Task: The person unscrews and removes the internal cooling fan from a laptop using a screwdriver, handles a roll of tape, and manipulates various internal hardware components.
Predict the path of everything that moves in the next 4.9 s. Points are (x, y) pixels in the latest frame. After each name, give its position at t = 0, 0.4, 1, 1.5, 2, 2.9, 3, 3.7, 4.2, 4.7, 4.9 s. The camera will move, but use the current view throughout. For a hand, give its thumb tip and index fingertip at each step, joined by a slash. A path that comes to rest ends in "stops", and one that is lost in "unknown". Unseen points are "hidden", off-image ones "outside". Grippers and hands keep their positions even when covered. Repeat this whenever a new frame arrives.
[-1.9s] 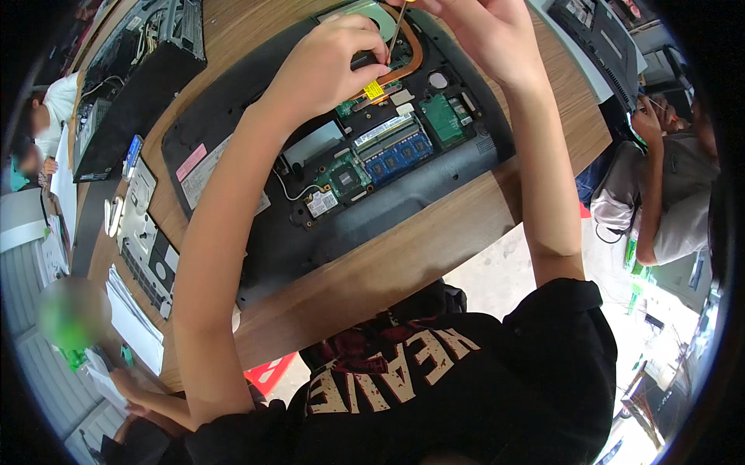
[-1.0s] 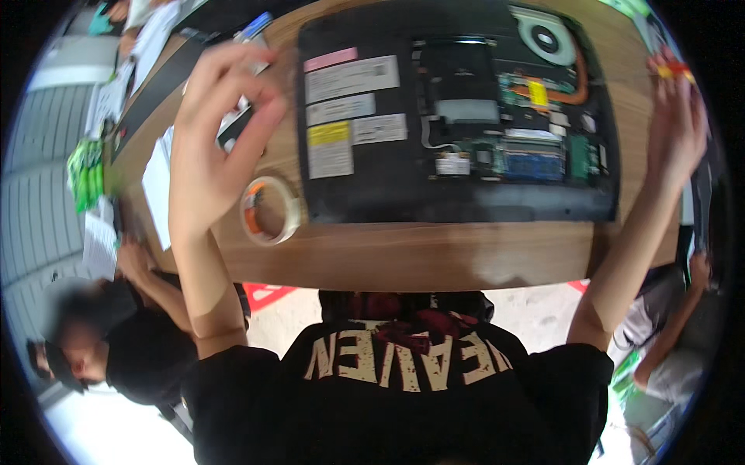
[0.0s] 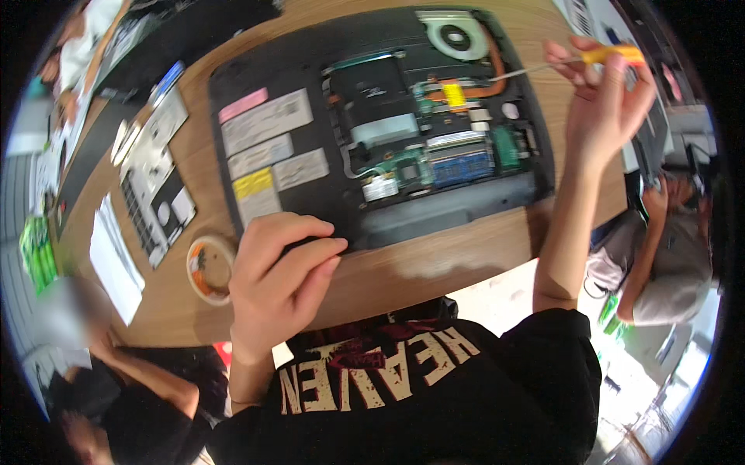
yellow and red screwdriver: (588, 57) (570, 65) (565, 66) (566, 76) (558, 62) (568, 60) (567, 42) (549, 71) (467, 31) (547, 50) (557, 53)
left hand: (322, 252)/(331, 242) (389, 232)/(402, 222) (378, 229)/(388, 221) (378, 227)/(387, 217) (373, 223)/(381, 212) (378, 230)/(386, 222) (381, 231)/(390, 226) (393, 249)/(403, 248) (393, 247)/(397, 245) (400, 255)/(402, 257) (395, 252)/(398, 255)
right hand: (622, 64)/(620, 49) (585, 56)/(608, 48) (578, 55)/(606, 39) (579, 69)/(605, 48) (579, 59)/(570, 28) (543, 52)/(560, 36) (547, 42)/(558, 27) (613, 28)/(585, 30) (429, 37)/(457, 4) (571, 24)/outside (600, 31)/(577, 15)

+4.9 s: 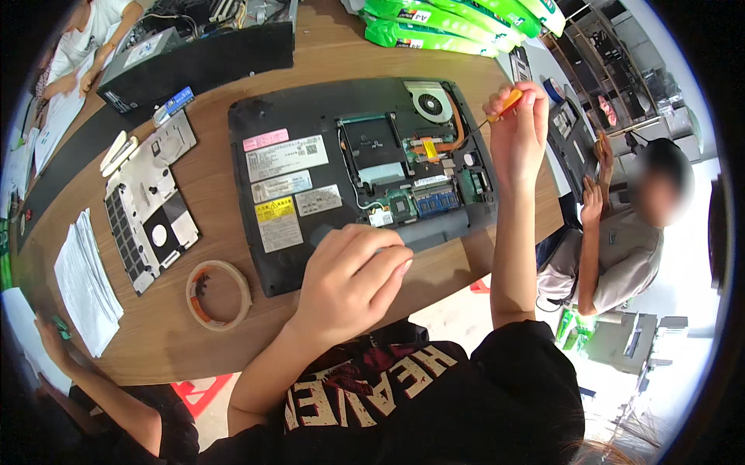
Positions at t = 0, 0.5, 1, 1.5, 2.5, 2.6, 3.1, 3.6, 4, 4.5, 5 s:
yellow and red screwdriver: (497, 113) (494, 116) (496, 124) (480, 106) (496, 111) (495, 117) (511, 103) (509, 121) (491, 114) (498, 116) (487, 124)
left hand: (397, 258)/(403, 256) (393, 256)/(399, 251) (390, 253)/(396, 249) (414, 210)/(420, 182) (456, 136)/(453, 125) (461, 142)/(463, 134) (459, 143)/(458, 136) (463, 146)/(457, 136) (458, 149)/(460, 135) (435, 151)/(437, 139) (405, 139)/(404, 128)
right hand: (528, 93)/(513, 84) (516, 100)/(516, 82) (503, 103)/(521, 84) (488, 94)/(478, 72) (498, 96)/(507, 80) (497, 102)/(500, 85) (501, 99)/(504, 84) (515, 96)/(537, 87) (512, 100)/(510, 78) (513, 97)/(521, 74) (550, 106)/(553, 86)

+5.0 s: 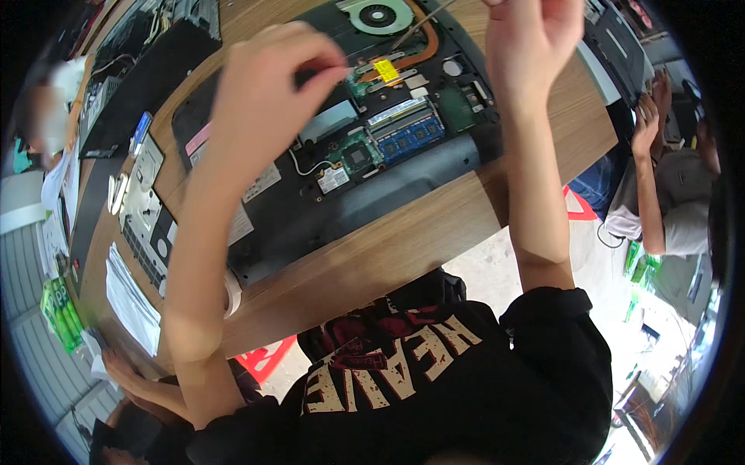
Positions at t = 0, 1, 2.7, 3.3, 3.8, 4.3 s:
yellow and red screwdriver: (435, 13) outside outside (354, 31) (357, 44) (352, 51)
left hand: (335, 74)/(329, 62) (201, 283)/(200, 273) (266, 233)/(267, 224) (379, 68)/(388, 59) (379, 56)/(367, 54) (377, 63)/(376, 59)
right hand: outside outside outside/(420, 13) outside outside outside

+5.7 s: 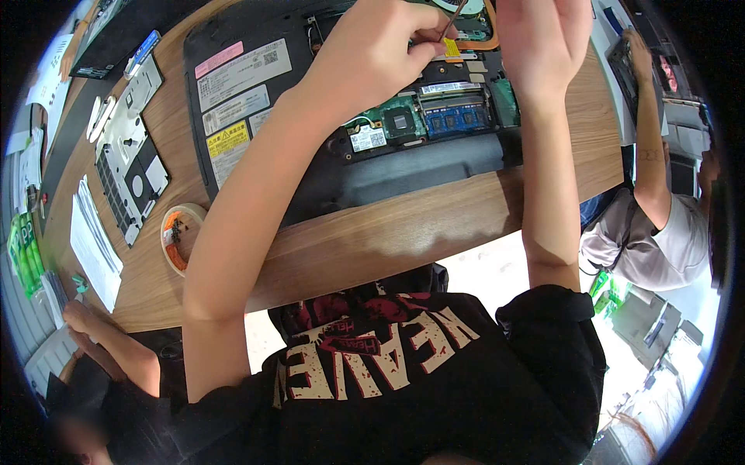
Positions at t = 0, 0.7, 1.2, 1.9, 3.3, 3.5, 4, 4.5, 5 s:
yellow and red screwdriver: (456, 14) (455, 10) (457, 13) (467, 11) (607, 6) (604, 5) outside (591, 1) hidden
left hand: (445, 47)/(444, 40) (448, 48)/(434, 39) (438, 53)/(429, 40) (434, 58)/(427, 46) (435, 44)/(421, 36) outside (192, 243)/(187, 241) (185, 253)/(185, 241) (369, 187)/(388, 157)

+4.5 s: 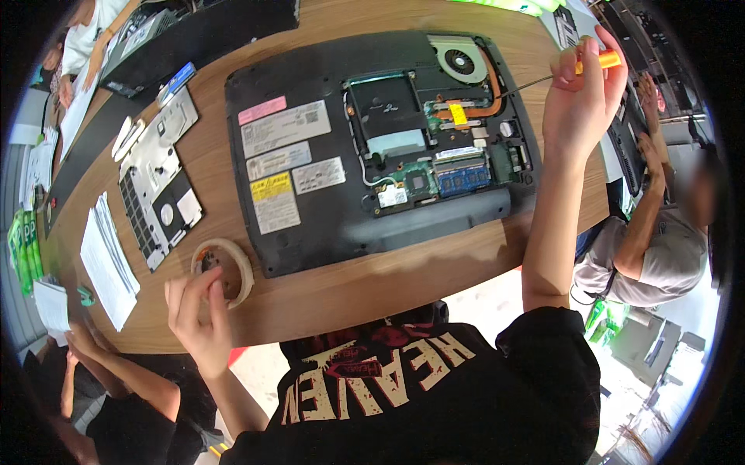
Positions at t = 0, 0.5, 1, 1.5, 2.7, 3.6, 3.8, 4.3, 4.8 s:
yellow and red screwdriver: (579, 67) (561, 9) (504, 2) (485, 6) outside (464, 0) outside (477, 5) outside
left hand: (217, 283)/(219, 273) (393, 237)/(411, 214) (350, 215)/(358, 207) (346, 222)/(355, 211) (347, 206)/(357, 198) (458, 19)/(458, 17) (455, 14)/(453, 12) (452, 33)/(444, 27) (449, 39)/(449, 34)
right hand: (594, 50)/(599, 34) outside outside outside outside outside outside outside outside

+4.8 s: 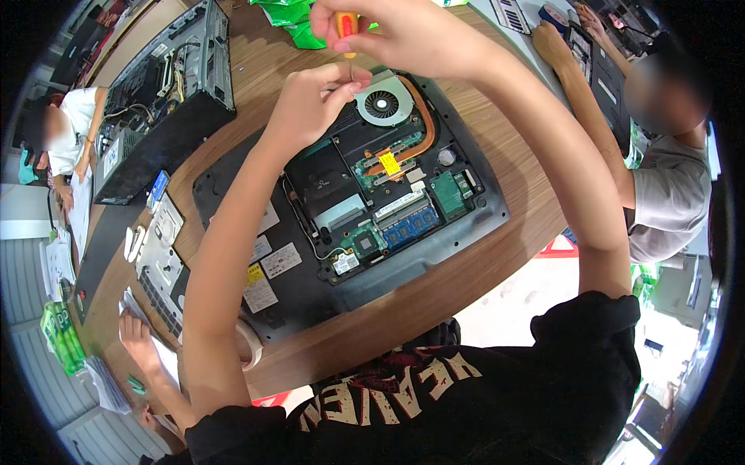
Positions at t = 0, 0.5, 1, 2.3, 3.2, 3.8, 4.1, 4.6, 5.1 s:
yellow and red screwdriver: (348, 35) (353, 28) (346, 42) (378, 33) (373, 43) (360, 39) (367, 43) (383, 28) (501, 27)
left hand: (364, 85)/(365, 77) (367, 84)/(349, 81) (365, 86)/(347, 83) (317, 101)/(314, 91) (317, 101)/(314, 96) (316, 102)/(313, 95) (314, 102)/(312, 94) (315, 148)/(312, 144) (230, 339)/(222, 339)
right hand: (344, 41)/(331, 20) (341, 30)/(333, 12) (337, 25)/(346, 6) (369, 42)/(368, 1) (366, 51)/(362, 12) (358, 37)/outside (367, 31)/outside (418, 4)/outside (531, 29)/(495, 3)

